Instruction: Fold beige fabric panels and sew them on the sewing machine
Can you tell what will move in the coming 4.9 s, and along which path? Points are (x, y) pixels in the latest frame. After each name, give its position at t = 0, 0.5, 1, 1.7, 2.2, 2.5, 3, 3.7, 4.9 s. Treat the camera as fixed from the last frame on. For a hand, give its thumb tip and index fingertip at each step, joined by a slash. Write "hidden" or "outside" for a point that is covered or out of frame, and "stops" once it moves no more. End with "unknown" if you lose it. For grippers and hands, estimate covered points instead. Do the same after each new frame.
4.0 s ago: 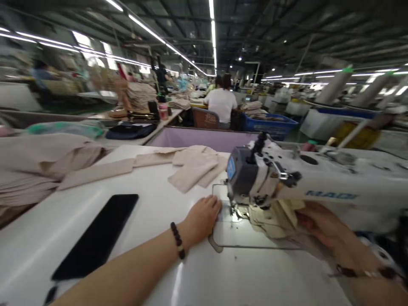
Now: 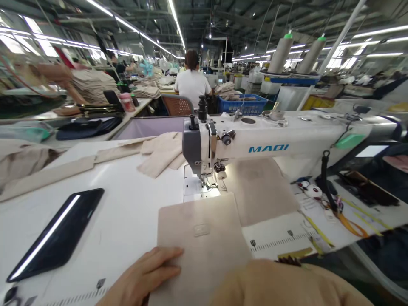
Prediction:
beige fabric panel: hidden (201, 247) (187, 243) (188, 233) (186, 237) (188, 237) (189, 235) (182, 237) (179, 238)

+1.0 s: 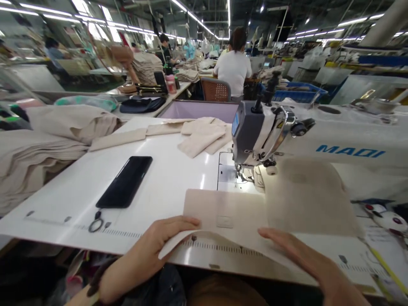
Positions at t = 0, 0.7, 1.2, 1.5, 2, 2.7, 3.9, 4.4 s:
beige fabric panel: (224, 225) (223, 216) (221, 219) (222, 220) (223, 218) (217, 218) (213, 218) (218, 216)
left hand: (186, 236)/(202, 232) (185, 212)/(188, 192) (181, 218)/(188, 207) (181, 218)/(188, 209) (181, 217)/(186, 204) (183, 211)/(187, 205) (185, 218)/(186, 205) (188, 215)/(206, 210)
right hand: (277, 304)/(271, 241) (256, 227)/(249, 213) (252, 229)/(249, 215) (252, 230)/(248, 216) (251, 227)/(250, 213) (249, 223)/(246, 213) (251, 214)/(248, 208) (246, 215)/(232, 207)

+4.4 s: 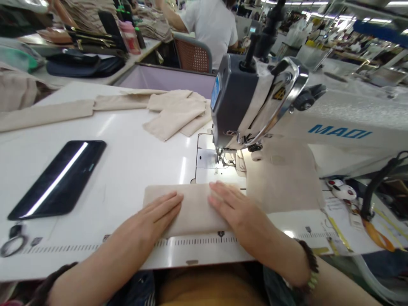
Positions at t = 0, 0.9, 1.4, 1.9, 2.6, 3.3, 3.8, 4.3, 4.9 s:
beige fabric panel: (194, 209) (196, 206) (204, 159) (205, 154) (206, 156) (203, 149) (202, 137) (200, 134) (176, 175)
left hand: (157, 214)/(181, 204) (185, 222)/(186, 203) (214, 175)/(212, 164) (214, 168)/(213, 159) (215, 166)/(211, 160) (213, 175)/(209, 179) (211, 165)/(213, 168) (213, 164)/(215, 164) (214, 195)/(211, 192)
right hand: (225, 205)/(211, 197) (210, 217)/(203, 200) (228, 185)/(220, 185) (226, 178)/(220, 175) (224, 178)/(220, 173) (225, 179)/(220, 175) (225, 175)/(219, 166) (224, 175)/(221, 169) (232, 174)/(220, 171)

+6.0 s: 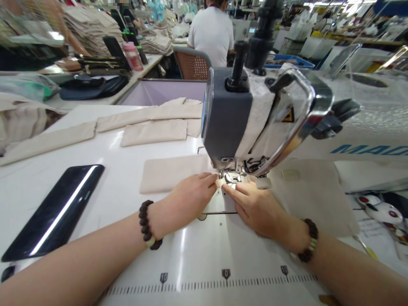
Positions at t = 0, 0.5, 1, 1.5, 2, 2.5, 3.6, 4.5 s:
beige fabric panel: (178, 174) (178, 166) (167, 161) (197, 203) (204, 175) (204, 168) (201, 158) (199, 151)
right hand: (238, 197)/(224, 189) (237, 198)/(224, 189) (238, 198)/(223, 189) (237, 198)/(224, 191) (235, 203)/(228, 204) (236, 198)/(224, 194) (236, 196)/(222, 186) (236, 196)/(222, 185)

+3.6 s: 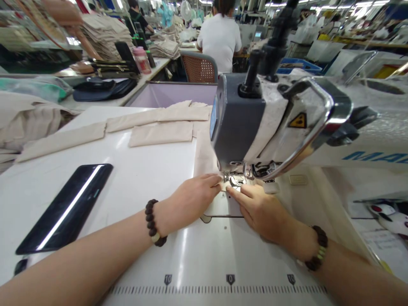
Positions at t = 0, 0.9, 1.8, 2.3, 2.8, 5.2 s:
beige fabric panel: (207, 160) (205, 153) (185, 199) (184, 194) (185, 174) (187, 146)
left hand: (218, 192)/(223, 192) (218, 184)/(222, 185) (226, 230)/(227, 230) (223, 216)/(226, 222) (219, 193)/(225, 192) unknown
right hand: (242, 199)/(227, 189) (241, 200)/(227, 188) (242, 211)/(235, 213) (242, 215)/(236, 217) (242, 202)/(227, 189) (293, 241)/(294, 251)

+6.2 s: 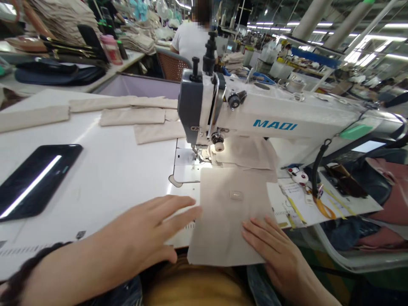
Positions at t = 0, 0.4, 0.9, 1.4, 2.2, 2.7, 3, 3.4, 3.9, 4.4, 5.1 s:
beige fabric panel: (231, 214) (185, 219) (178, 191) (167, 186) (164, 191) (164, 191) (163, 190) (162, 188) (163, 188) (164, 188) (169, 192)
right hand: (265, 248)/(241, 231) (243, 251)/(221, 236) (214, 198)/(224, 172) (207, 195)/(203, 190) (204, 193)/(201, 189) (202, 192)/(201, 189) (204, 192)/(201, 189) (205, 191)/(200, 188) (206, 191)/(200, 190) (204, 186)/(208, 181) (177, 213)/(173, 189)

